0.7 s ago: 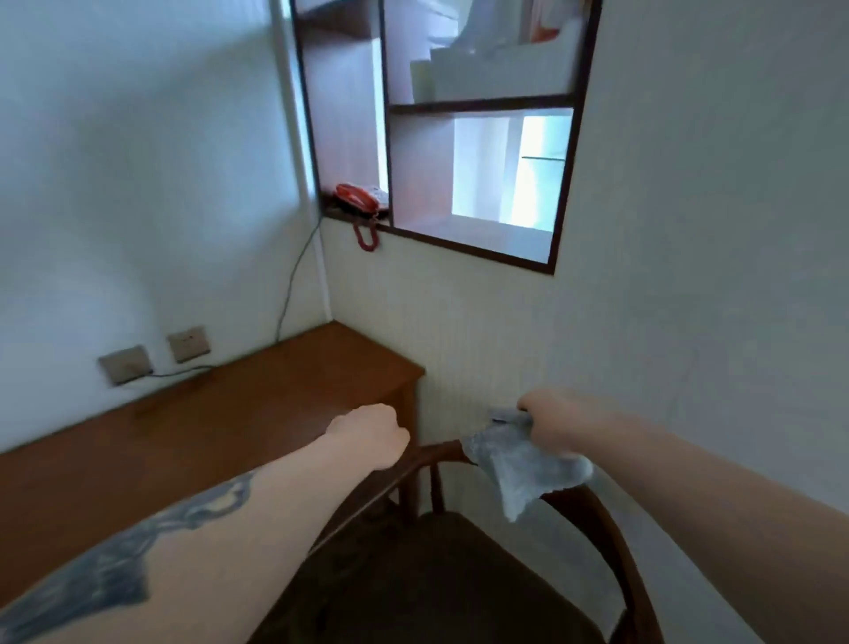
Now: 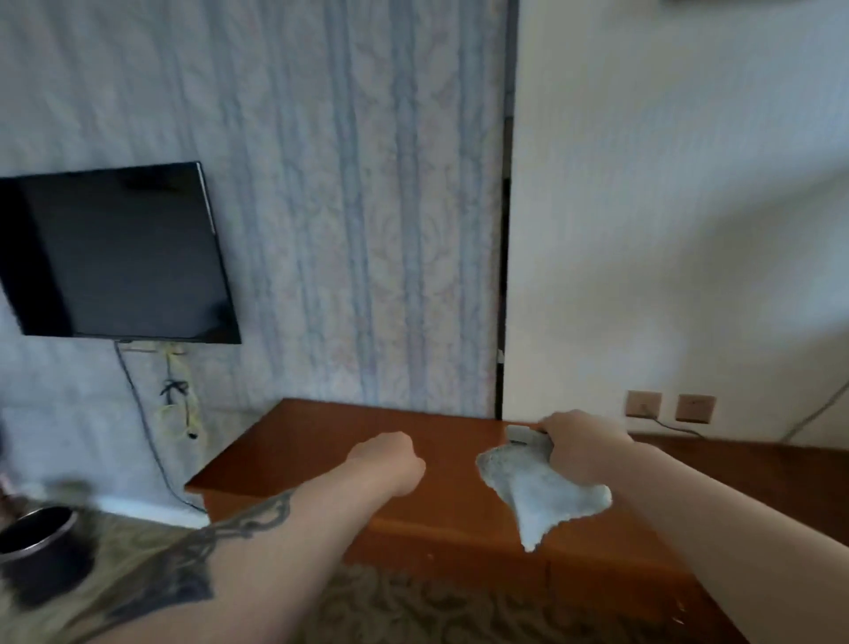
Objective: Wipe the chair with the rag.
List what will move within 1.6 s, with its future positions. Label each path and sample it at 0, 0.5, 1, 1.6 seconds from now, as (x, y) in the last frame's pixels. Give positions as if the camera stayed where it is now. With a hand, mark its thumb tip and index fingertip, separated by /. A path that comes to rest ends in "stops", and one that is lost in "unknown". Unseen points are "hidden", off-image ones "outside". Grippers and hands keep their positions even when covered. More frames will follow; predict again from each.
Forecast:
light grey rag: (536, 487) (334, 438) (310, 398) (285, 391)
left hand: (415, 457)/(406, 461) (242, 435)/(235, 449) (246, 392)/(241, 402) (253, 377)/(252, 385)
right hand: (552, 442)/(543, 446) (342, 404)/(342, 404) (312, 376)/(312, 379) (293, 374)/(293, 378)

